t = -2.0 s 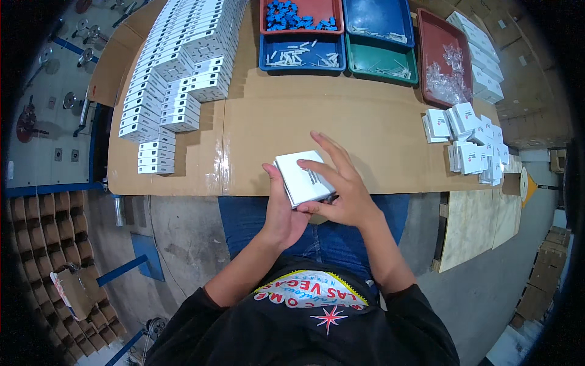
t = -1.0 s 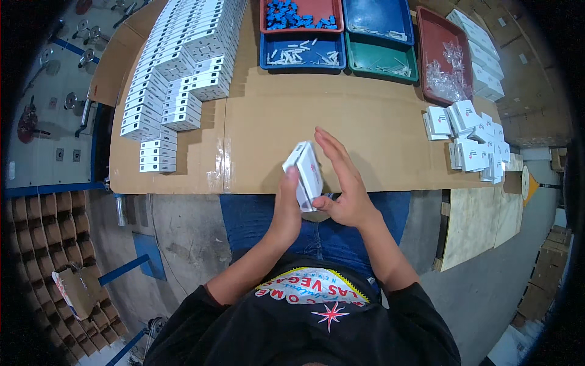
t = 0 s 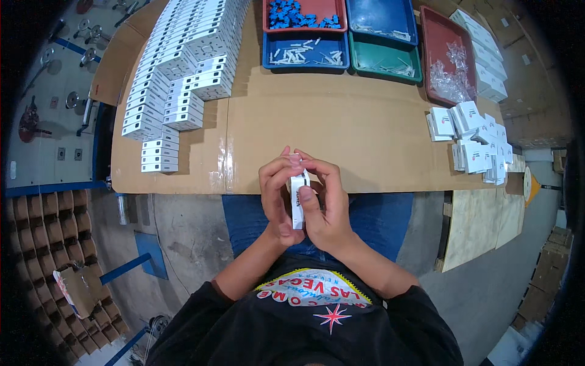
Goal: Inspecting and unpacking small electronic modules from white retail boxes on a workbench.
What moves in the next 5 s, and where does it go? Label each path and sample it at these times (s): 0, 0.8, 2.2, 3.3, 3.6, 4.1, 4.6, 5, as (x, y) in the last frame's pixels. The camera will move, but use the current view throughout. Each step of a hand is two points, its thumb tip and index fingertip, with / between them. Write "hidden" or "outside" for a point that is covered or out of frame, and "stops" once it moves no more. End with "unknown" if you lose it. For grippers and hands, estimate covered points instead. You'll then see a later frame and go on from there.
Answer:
white square module with exposed internals: (297, 194) (316, 182) (293, 179) (308, 161) (308, 144) (313, 141) stops
white square cover: (306, 186) (325, 184) (311, 181) (363, 149) (366, 139) stops
left hand: (294, 225)/(297, 166) (334, 225)/(305, 145) (286, 167)/(310, 161) (295, 152)/(303, 149) (310, 163)/(283, 126) (311, 162)/(291, 126) (308, 161)/(291, 128) (271, 152)/(268, 171)
right hand: (301, 189)/(303, 162) (321, 200)/(318, 166) (304, 212)/(305, 158) (381, 142)/(373, 135) (366, 152)/(377, 140) (351, 162)/(373, 136) (348, 162)/(370, 138) (412, 127)/(417, 121)

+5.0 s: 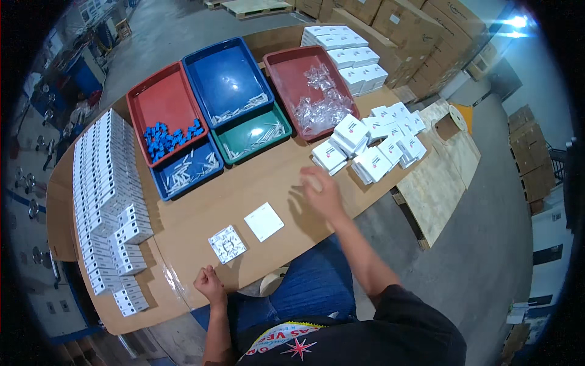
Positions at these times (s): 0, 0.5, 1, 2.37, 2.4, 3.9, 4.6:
small clear plastic bag: hidden hidden (321, 107) (251, 257) (251, 257) (271, 264) (255, 259)
thin white pin: hidden hidden hidden hidden hidden (269, 132) (256, 232)
left hand: (206, 263)/(212, 278) (212, 271)/(214, 283) (214, 266)/(217, 280) (244, 255)/(247, 253) (246, 257)/(248, 255) (273, 264)/(270, 260) (262, 256)/(254, 252)
right hand: (301, 182)/(303, 172) (325, 118)/(328, 111) (325, 108)/(327, 106) (273, 142)/(272, 140) (271, 140)/(268, 137) (267, 132)/(268, 128) (259, 228)/(255, 226)

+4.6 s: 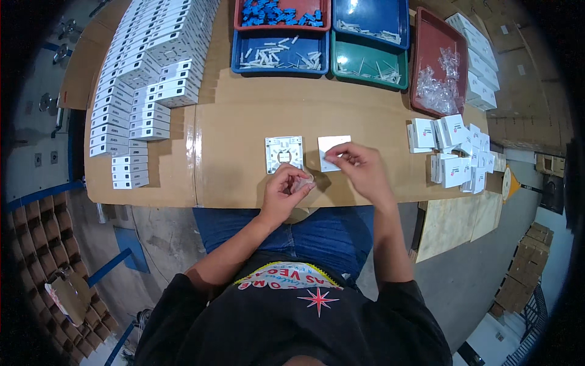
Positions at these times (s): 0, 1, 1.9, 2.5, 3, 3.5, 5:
small clear plastic bag: (303, 185) (307, 187) (310, 176) (311, 176) (301, 174) (275, 157) (273, 158)
left hand: (311, 186)/(306, 177) (309, 190)/(303, 179) (306, 181)/(307, 166) (301, 179)/(306, 170) (306, 184)/(304, 159) (284, 164)/(273, 144) (278, 160)/(269, 143)
right hand: (332, 158)/(327, 153) (318, 185)/(315, 180) (318, 183)/(319, 177) (323, 175)/(326, 172) (308, 175)/(313, 172) (298, 121)/(298, 115) (280, 155)/(281, 150)

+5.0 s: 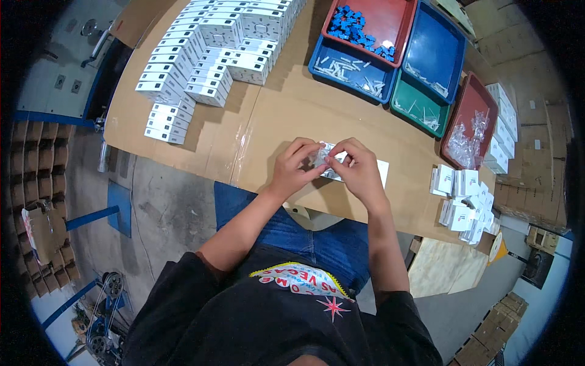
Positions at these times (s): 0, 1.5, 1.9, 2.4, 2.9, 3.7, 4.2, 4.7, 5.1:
small clear plastic bag: (322, 160) (292, 161) (291, 165) (293, 166) (296, 164) (318, 164) (344, 176) (325, 168) (299, 154)
thin white pin: hidden hidden hidden hidden (403, 110) (411, 132) (352, 177) hidden hidden
left hand: (325, 164)/(322, 146) (301, 164)/(297, 155) (298, 170)/(294, 161) (300, 170)/(296, 161) (302, 167)/(299, 160) (324, 170)/(318, 154) (350, 188)/(350, 166) (332, 176)/(329, 160) (306, 159)/(300, 149)
right hand: (330, 160)/(332, 156) (414, 142)/(413, 139) (423, 120)/(422, 117) (410, 122)/(404, 120) (408, 120)/(405, 118) (411, 131)/(410, 127) (358, 181)/(356, 176) (378, 153)/(374, 149) (439, 98)/(440, 96)

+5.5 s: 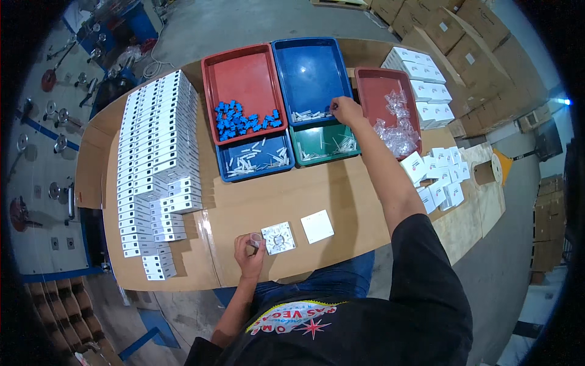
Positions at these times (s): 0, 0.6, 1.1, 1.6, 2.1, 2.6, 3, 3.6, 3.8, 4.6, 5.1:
small clear plastic bag: (255, 241) (254, 241) (279, 239) (281, 239) (284, 230) (291, 229) (278, 240) (263, 240) (248, 240) (251, 241) (260, 236)
small white plastic stick: (329, 112) (333, 120) (285, 231) hidden hidden hidden hidden hidden hidden hidden hidden
small white plastic stick: hidden hidden hidden hidden hidden hidden hidden hidden hidden (241, 155) (262, 224)
left hand: (263, 241)/(254, 238) (264, 239)/(253, 236) (288, 242)/(277, 232) (290, 242)/(280, 231) (291, 241)/(285, 224) (287, 236)/(289, 229) (286, 237)/(269, 219) (271, 241)/(261, 228) (257, 240)/(247, 230) (259, 240)/(247, 231) (266, 237)/(252, 227)
right hand: (331, 112)/(332, 109) (333, 121)/(331, 117) (294, 232)/(292, 230) (287, 233)/(288, 229) (294, 229)/(292, 227) (297, 225)/(296, 223) (289, 236)/(289, 232) (268, 235)/(267, 229) (265, 188)/(263, 182) (240, 154)/(241, 150) (270, 217)/(270, 211)

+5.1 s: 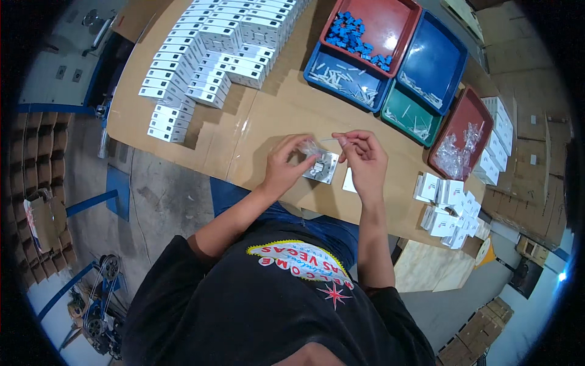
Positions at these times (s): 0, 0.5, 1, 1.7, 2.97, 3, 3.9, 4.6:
small clear plastic bag: (309, 150) (323, 156) (331, 159) (339, 160) (343, 159) (343, 159) (343, 165) (343, 164)
small white plastic stick: (328, 140) (328, 152) (333, 158) hidden hidden hidden hidden hidden
left hand: (314, 156)/(307, 136) (330, 165)/(329, 141) (337, 171)/(341, 146) (335, 149)/(338, 148) (337, 149)/(340, 148) (337, 149)/(340, 147) (337, 159)/(343, 154) (340, 163)/(343, 158)
right hand: (343, 139)/(344, 134) (337, 155)/(338, 152) (343, 165)/(342, 160) (357, 164)/(358, 148) (358, 163)/(357, 160) (358, 163)/(357, 160) (351, 165)/(352, 162) (347, 165)/(348, 164)

